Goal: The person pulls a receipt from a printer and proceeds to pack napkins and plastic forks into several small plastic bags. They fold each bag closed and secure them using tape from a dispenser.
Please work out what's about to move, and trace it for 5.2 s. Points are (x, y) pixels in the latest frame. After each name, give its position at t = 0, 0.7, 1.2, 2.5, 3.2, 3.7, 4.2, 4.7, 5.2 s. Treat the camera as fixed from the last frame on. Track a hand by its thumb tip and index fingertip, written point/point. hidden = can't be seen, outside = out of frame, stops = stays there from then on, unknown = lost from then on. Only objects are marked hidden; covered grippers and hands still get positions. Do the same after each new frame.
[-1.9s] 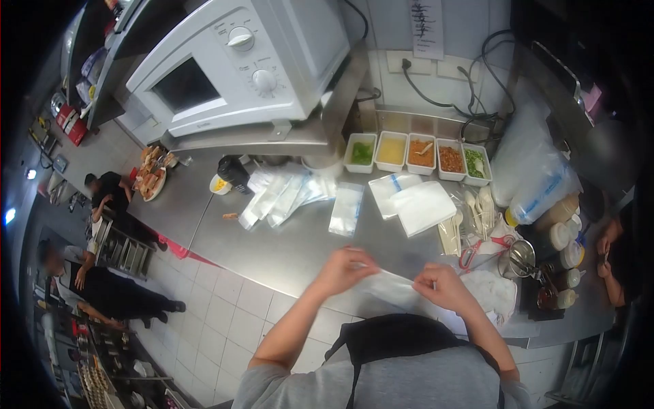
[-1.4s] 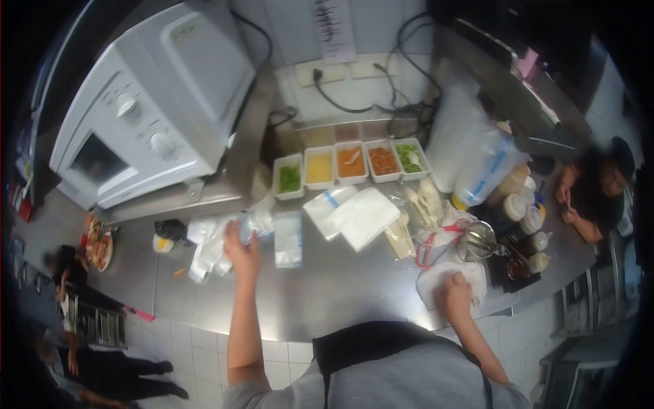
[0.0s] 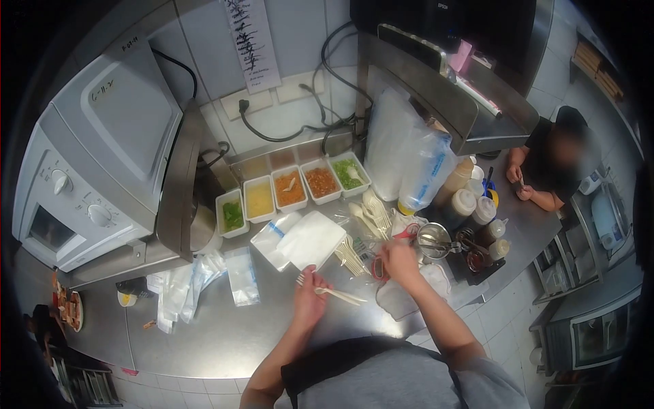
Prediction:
stack of white napkins: (312, 240) (312, 240) (312, 240) (312, 240) (307, 278) (325, 309) (315, 308) stops
cream plastic fork: (328, 289) (339, 282) (352, 280) (366, 247) (349, 265) (302, 294) stops
cream plastic fork: (331, 292) (365, 244) stops
cream plastic spoon: hidden (385, 248) (357, 285) (369, 247) (352, 266) (305, 295) stops
left hand: (307, 273)/(316, 270) (327, 256)/(328, 245) (338, 273)/(337, 269) (271, 261)/(269, 250) (295, 286)/(285, 272) (335, 339)/(333, 323) (319, 331)/(324, 320) (321, 324)/(323, 318) (319, 321)/(321, 317)
right hand: (380, 257)/(384, 257) (412, 257)/(407, 252) (374, 303)/(366, 291) (366, 263)/(375, 256) (364, 277)/(360, 269) (319, 305)/(313, 304) stops

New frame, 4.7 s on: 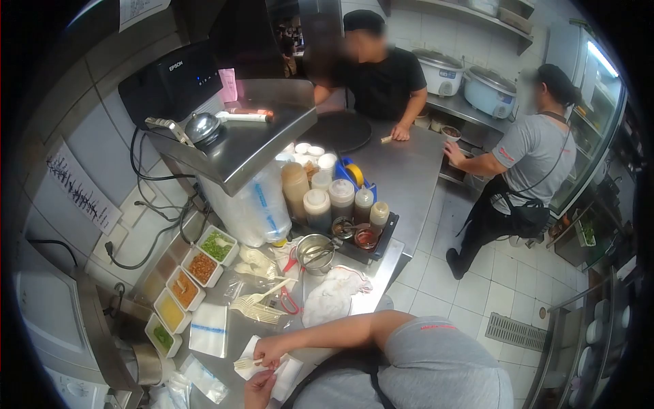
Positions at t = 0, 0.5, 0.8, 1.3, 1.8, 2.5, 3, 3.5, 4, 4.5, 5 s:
white paper napkin: hidden hidden hidden (263, 367) (254, 373) (256, 372) (255, 374) (260, 372) (272, 377) (338, 294) (326, 299)
left hand: (275, 379)/(275, 373) (271, 379)/(272, 374) (270, 379)/(271, 374) (284, 388)/(281, 382) (258, 379)/(254, 376) (239, 391)/(218, 380) (250, 378)/(249, 375) (249, 379)/(251, 377) (260, 377)/(259, 375) (324, 318)/(318, 315) (215, 338)/(199, 338)
right hand: (266, 365)/(260, 367) (268, 366)/(263, 367) (267, 365)/(263, 367) (268, 363)/(260, 365) (254, 364)/(238, 366) (256, 367)/(246, 368) (258, 369)/(249, 365) (265, 362)/(264, 358) (288, 371)/(281, 380) (358, 297)/(341, 302) (348, 297)/(332, 303)

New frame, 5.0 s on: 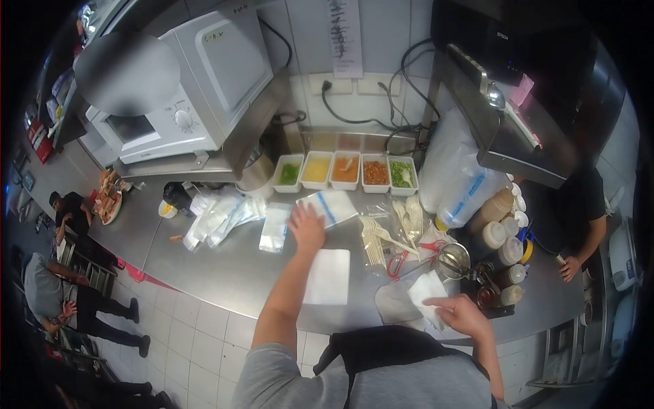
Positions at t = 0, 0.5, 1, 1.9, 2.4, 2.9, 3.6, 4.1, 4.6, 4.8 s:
stack of white napkins: (327, 277) (327, 277) (327, 277) (327, 277) (327, 277) (327, 277) (327, 277) (338, 279) (320, 247) (320, 247)
white paper napkin: (428, 296) (406, 290) (353, 246) (346, 248) (388, 263) (404, 285) (444, 282) (419, 280) (383, 290) (383, 283)
clear plastic bag with blue print: (327, 208) (321, 202) (337, 220) (338, 230) (377, 245) (397, 278) (434, 283) (415, 283) (382, 292) (361, 294)
clear plastic bag with blue print: hidden hidden hidden hidden (341, 233) (341, 252) (312, 206) (308, 214) stops
left hand: (324, 219)/(314, 206) (325, 217)/(313, 207) (334, 230)/(329, 226) (327, 226)/(331, 216) (329, 216)/(330, 213) (356, 267)/(360, 266) (329, 224)/(305, 202) (331, 274)/(312, 263) (328, 274)/(357, 279) (293, 292)/(327, 290)
right hand: (440, 313)/(428, 303) (419, 306)/(404, 296) (346, 244)/(350, 245) (343, 239)/(345, 244) (385, 264)/(384, 263) (410, 292)/(407, 289) (457, 297)/(454, 294) (435, 294)/(431, 290) (403, 299)/(396, 295) (394, 292)/(388, 288)

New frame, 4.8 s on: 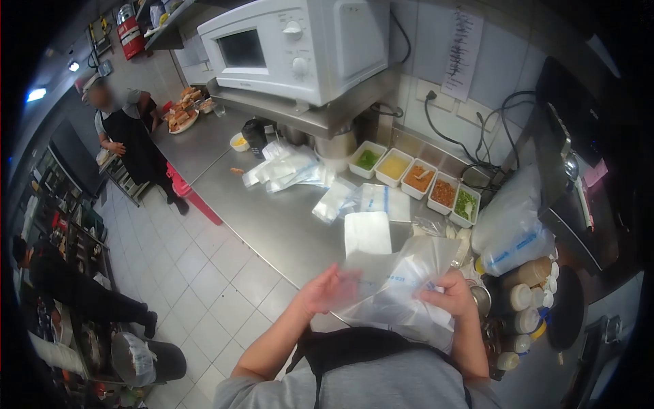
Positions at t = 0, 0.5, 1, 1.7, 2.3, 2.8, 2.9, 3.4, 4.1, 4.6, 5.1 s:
white paper napkin: (414, 286) (378, 261) (324, 243) (354, 258) (304, 250) (306, 265) (303, 270) (309, 278) (305, 278) (312, 281) (311, 280)
clear plastic bag with blue print: (390, 287) (326, 243) (299, 213) (291, 239) (299, 243) (322, 257) (321, 266) (324, 271) (321, 270) (323, 271) (327, 275)
left hand: (330, 260)/(360, 272) (285, 227)/(284, 232) (320, 243)/(303, 239) (314, 253)/(317, 248) (324, 268)/(331, 244) (293, 228)/(288, 215) (284, 232)/(283, 229) (292, 244)/(298, 248) (291, 244)/(298, 247) (299, 256)/(299, 242) (330, 270)/(322, 247)
right hand: (420, 298)/(417, 291) (375, 265)/(377, 265) (321, 240)/(327, 240) (355, 262)/(354, 250) (319, 256)/(309, 245) (323, 261)/(309, 253) (318, 273)/(305, 261) (324, 272)/(325, 270) (326, 280)/(316, 277) (321, 280)/(312, 273) (352, 286)/(368, 260)

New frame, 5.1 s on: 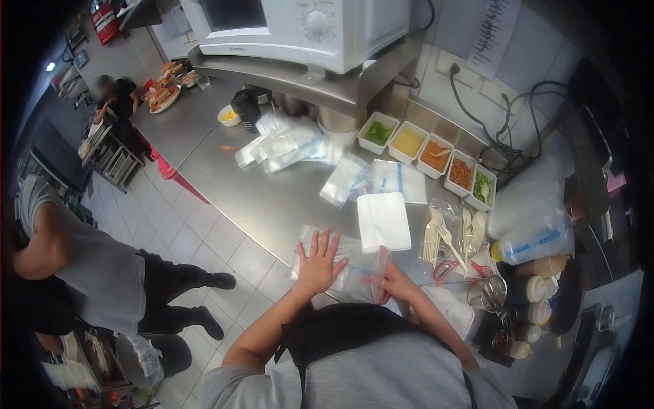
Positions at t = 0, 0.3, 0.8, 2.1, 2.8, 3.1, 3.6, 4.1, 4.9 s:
white paper napkin: (325, 274) (324, 273) (323, 270) (273, 201) (282, 212) (279, 209) (274, 212) (284, 229) (340, 250)
clear plastic bag with blue print: (342, 268) (343, 267) (343, 266) (289, 204) (293, 213) (291, 211) (293, 215) (294, 226) (339, 232)
right hand: (372, 280)/(386, 249) (399, 278)/(415, 252) (384, 255)/(388, 246) (324, 223)/(324, 224) (335, 210)/(340, 210) (336, 210)/(339, 208) (298, 221)/(313, 196) (324, 209)/(325, 205) (340, 237)/(339, 219)

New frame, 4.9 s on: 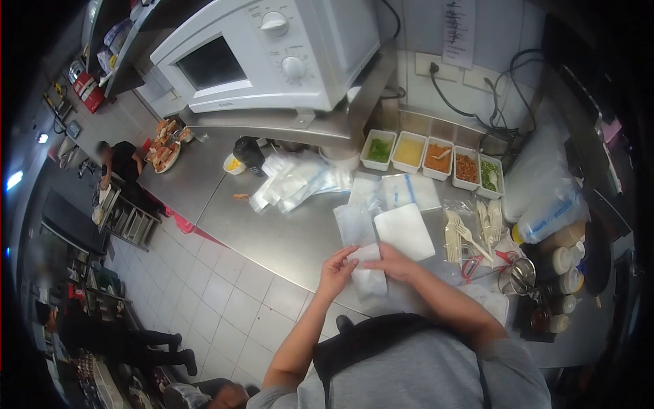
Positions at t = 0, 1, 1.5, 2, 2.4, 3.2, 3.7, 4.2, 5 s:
white paper napkin: (368, 272) (402, 306) (398, 296) (393, 303) (394, 300) (395, 306) (375, 303) (372, 274) hidden
clear plastic bag with blue print: (363, 256) (381, 293) (388, 280) (389, 291) (392, 298) (392, 303) (371, 303) (372, 274) hidden
left hand: (358, 263)/(359, 251) (366, 246)/(345, 255) (372, 273)/(377, 274) (374, 280)/(375, 279) (367, 282)/(374, 283) (371, 299)/(371, 284) (353, 314)/(357, 300) (349, 291)/(351, 272) unknown
right hand: (365, 261)/(361, 243) (396, 311)/(390, 297) (387, 296)/(384, 281) (395, 267)/(392, 269) (406, 273)/(398, 279) (396, 289)/(391, 290) (389, 288)/(382, 289) (564, 339)/(566, 334) unknown

